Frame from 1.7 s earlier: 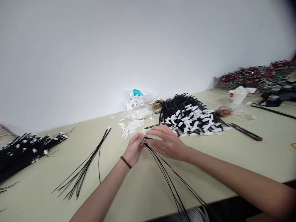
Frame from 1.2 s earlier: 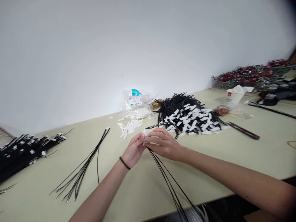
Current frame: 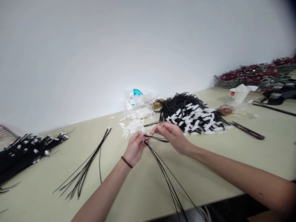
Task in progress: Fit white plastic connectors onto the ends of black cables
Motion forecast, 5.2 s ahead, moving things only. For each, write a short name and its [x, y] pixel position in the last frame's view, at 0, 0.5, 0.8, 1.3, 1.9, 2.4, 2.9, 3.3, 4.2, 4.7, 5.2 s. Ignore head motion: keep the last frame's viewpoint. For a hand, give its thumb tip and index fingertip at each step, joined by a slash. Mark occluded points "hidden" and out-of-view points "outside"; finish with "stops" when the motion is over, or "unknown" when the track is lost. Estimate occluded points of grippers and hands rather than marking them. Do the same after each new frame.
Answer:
black cable bundle with white connectors: [151, 144] [151, 142] [152, 142] [152, 142] [152, 142] [153, 145] [154, 147] [152, 150] [151, 140] stops
left hand: [145, 133]/[145, 136] [145, 133]/[144, 135] [146, 133]/[144, 137] [146, 133]/[144, 137] [145, 133]/[144, 136] [148, 135]/[147, 138] [151, 135]/[152, 138] [149, 134]/[150, 138] [144, 132]/[144, 135] stops
right hand: [159, 126]/[157, 132] [162, 128]/[160, 128] [159, 133]/[159, 135] [159, 133]/[159, 136] [159, 134]/[160, 136] [158, 134]/[159, 138] [157, 137]/[153, 137] [153, 147]/[148, 149] [171, 115]/[166, 110] [158, 132]/[159, 135] [158, 133]/[159, 137]

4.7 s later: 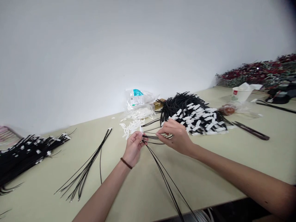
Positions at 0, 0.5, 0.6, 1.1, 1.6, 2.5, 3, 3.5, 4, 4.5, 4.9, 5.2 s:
black cable bundle with white connectors: [151, 139] [151, 139] [151, 140] [151, 140] [151, 140] [153, 145] [154, 145] [154, 145] [154, 146] [152, 148] [151, 147] [152, 145]
left hand: [144, 133]/[144, 136] [144, 133]/[144, 136] [144, 133]/[144, 136] [144, 133]/[144, 136] [144, 133]/[144, 136] [149, 136]/[149, 140] [148, 136]/[149, 140] [148, 136]/[149, 140] [150, 136]/[151, 141] [148, 135]/[149, 138] [146, 134]/[147, 136] [147, 134]/[147, 136]
right hand: [159, 133]/[160, 136] [158, 134]/[160, 137] [158, 134]/[160, 137] [158, 134]/[159, 137] [159, 133]/[160, 136] [157, 135]/[158, 139] [157, 136]/[158, 139] [157, 135]/[158, 138] [156, 136]/[157, 139] [157, 139]/[153, 138] [157, 138]/[153, 139] [160, 134]/[154, 136]

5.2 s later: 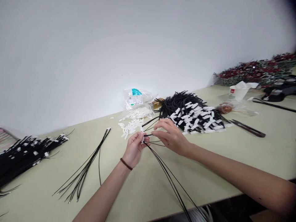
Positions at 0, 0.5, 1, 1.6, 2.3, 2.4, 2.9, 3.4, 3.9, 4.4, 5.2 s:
black cable bundle with white connectors: [150, 144] [150, 147] [151, 148] stops
right hand: [158, 133]/[152, 136] [154, 144]/[149, 145] [152, 144]/[149, 147] stops

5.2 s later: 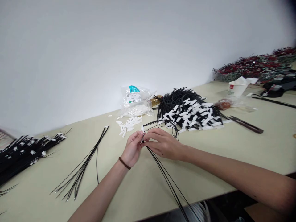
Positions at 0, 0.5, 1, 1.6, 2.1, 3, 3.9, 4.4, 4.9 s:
black cable bundle with white connectors: [149, 147] [147, 145] [151, 144] [152, 144] [148, 143] [148, 143] [148, 135] [148, 136] [152, 141]
right hand: [149, 144]/[145, 146] [150, 141]/[146, 141] [156, 130]/[150, 130] [154, 132]/[149, 130] [151, 140]/[149, 140] [150, 139]/[146, 140] [156, 130]/[156, 133] [156, 130]/[156, 133] [152, 134]/[156, 138]

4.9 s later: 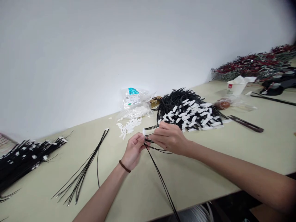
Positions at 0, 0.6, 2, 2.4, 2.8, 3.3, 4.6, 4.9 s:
black cable bundle with white connectors: [151, 143] [147, 142] [147, 137] [148, 136] [148, 136] [151, 140] stops
left hand: [146, 136]/[147, 140] [141, 133]/[142, 135] [140, 133]/[140, 136] [141, 133]/[140, 136] [141, 133]/[141, 136] [145, 135]/[144, 139] stops
right hand: [152, 136]/[156, 141] [149, 149]/[145, 150] [153, 131]/[153, 133] [153, 131]/[153, 134] [153, 132]/[153, 135] [153, 134]/[153, 137] [154, 132]/[155, 136] [154, 131]/[154, 135]

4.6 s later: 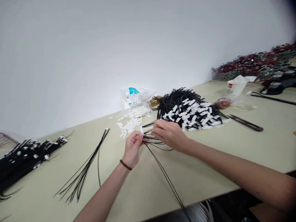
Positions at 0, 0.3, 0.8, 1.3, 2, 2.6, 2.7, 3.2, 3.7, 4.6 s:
black cable bundle with white connectors: [151, 139] [151, 139] [151, 139] [153, 142] [147, 137] [148, 135] [147, 134] [153, 133] [150, 136] [151, 138]
right hand: [154, 131]/[156, 135] [155, 130]/[155, 134] [152, 133]/[154, 135] [153, 135]/[153, 138] [149, 145]/[146, 146] [148, 146]/[146, 149] [149, 141]/[145, 143] [171, 103]/[167, 102] [154, 132]/[154, 135] [153, 133]/[153, 137]

